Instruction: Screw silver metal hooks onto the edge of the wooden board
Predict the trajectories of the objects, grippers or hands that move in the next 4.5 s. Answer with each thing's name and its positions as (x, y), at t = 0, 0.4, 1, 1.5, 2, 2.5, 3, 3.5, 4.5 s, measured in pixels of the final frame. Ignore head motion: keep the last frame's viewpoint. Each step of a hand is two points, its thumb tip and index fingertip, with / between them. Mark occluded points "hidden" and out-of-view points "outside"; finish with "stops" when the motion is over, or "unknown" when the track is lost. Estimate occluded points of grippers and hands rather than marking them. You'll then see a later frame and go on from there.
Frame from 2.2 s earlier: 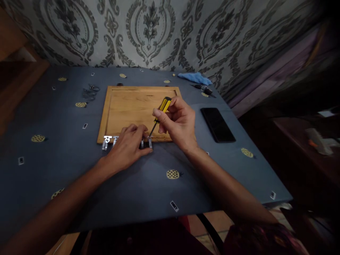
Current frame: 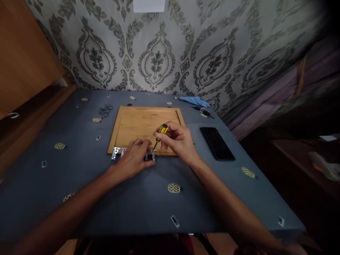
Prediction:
yellow and black screwdriver: (160, 135) (158, 135) (162, 132) (161, 133) (153, 129) (165, 130) (167, 134) (164, 136) (158, 130)
right hand: (153, 136)/(158, 134) (152, 138)/(157, 134) (155, 132)/(164, 131) (153, 134)/(163, 133) (144, 126)/(156, 127) (158, 126)/(169, 129) (161, 130)/(171, 132) (157, 135)/(165, 136) (152, 130)/(160, 134)

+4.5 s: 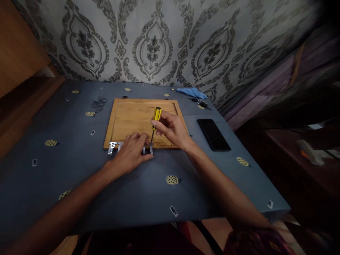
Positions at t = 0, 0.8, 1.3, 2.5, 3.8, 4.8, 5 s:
yellow and black screwdriver: (156, 122) (160, 129) (166, 128) (156, 128) (159, 131) (158, 127) (157, 127)
right hand: (149, 123)/(158, 127) (153, 132)/(159, 133) (158, 128)/(168, 131) (147, 131)/(159, 132) (151, 134)/(161, 134) (149, 130)/(159, 127) (149, 130)/(150, 127)

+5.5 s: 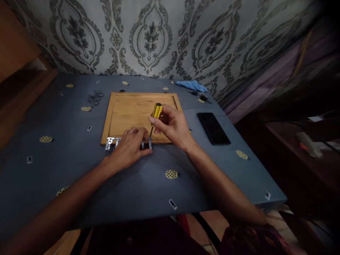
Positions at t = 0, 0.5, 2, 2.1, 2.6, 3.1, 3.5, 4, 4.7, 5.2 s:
yellow and black screwdriver: (155, 118) (164, 119) (157, 121) (157, 118) (156, 116) (159, 119) (157, 116) (158, 121) (171, 117) (164, 122)
right hand: (146, 119)/(155, 121) (156, 119)/(165, 122) (147, 122)/(160, 127) (145, 117)/(161, 124) (147, 117)/(154, 118) (149, 121)/(161, 124) (146, 115)/(161, 121) (152, 121)/(159, 125) (165, 112)/(176, 121) (157, 118)/(168, 126)

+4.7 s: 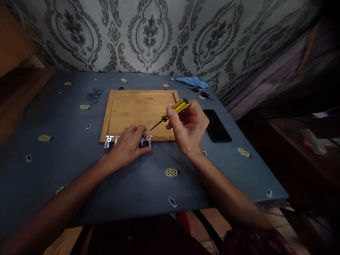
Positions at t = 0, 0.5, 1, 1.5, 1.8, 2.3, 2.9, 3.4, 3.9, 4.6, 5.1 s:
yellow and black screwdriver: (170, 113) (162, 119) (161, 120) (163, 118) (162, 119) (164, 118) (160, 118) (156, 121) stops
left hand: (149, 148)/(148, 135) (149, 148)/(147, 136) (149, 148)/(147, 136) (150, 148)/(148, 136) (150, 149)/(148, 134) (125, 122)/(123, 118) (99, 113)/(98, 111) (81, 110)/(83, 109) (85, 110)/(87, 107) (82, 110)/(78, 105) (91, 113)/(95, 113)
right hand: (164, 108)/(176, 118) (155, 115)/(167, 124) (152, 118)/(165, 123) (157, 115)/(169, 122) (155, 117)/(166, 123) (158, 116)/(167, 122) (159, 114)/(166, 113) (163, 114)/(165, 114) stops

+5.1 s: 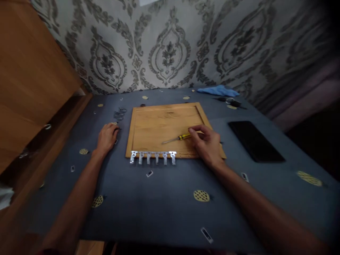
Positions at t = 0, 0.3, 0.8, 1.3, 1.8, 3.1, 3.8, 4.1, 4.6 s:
small metal screw: hidden hidden hidden hidden hidden (168, 157) (183, 148) (194, 137) (194, 135)
left hand: (119, 130)/(122, 130) (122, 131)/(125, 129) (121, 131)/(124, 132) (120, 130)/(120, 130) (169, 157)/(163, 147) (171, 159)/(168, 158) (188, 149)/(179, 153) (183, 163)/(179, 148) (178, 167)/(177, 146)
right hand: (190, 129)/(190, 132) (191, 130)/(191, 133) (191, 130)/(190, 133) (190, 131)/(189, 133) (167, 164)/(162, 156) (168, 158)/(168, 157) (185, 151)/(183, 147) (194, 139)/(193, 137) (194, 136)/(194, 135)

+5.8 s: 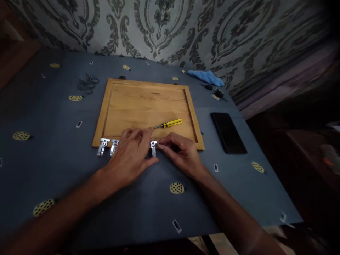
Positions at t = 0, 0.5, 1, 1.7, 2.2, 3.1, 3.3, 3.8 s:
yellow and black screwdriver: (165, 125) (165, 125) (165, 125) (165, 125) (181, 122) (197, 131) (196, 131) (187, 129)
left hand: (155, 156)/(156, 132) (155, 154)/(155, 135) (155, 154)/(154, 140) (153, 155)/(156, 134) (154, 154)/(155, 133) stops
right hand: (158, 145)/(158, 145) (157, 147)/(154, 148) (156, 146)/(152, 147) (175, 128)/(169, 118) (190, 123)/(191, 117) (205, 126)/(202, 134) (204, 127)/(199, 134) (185, 126)/(191, 133)

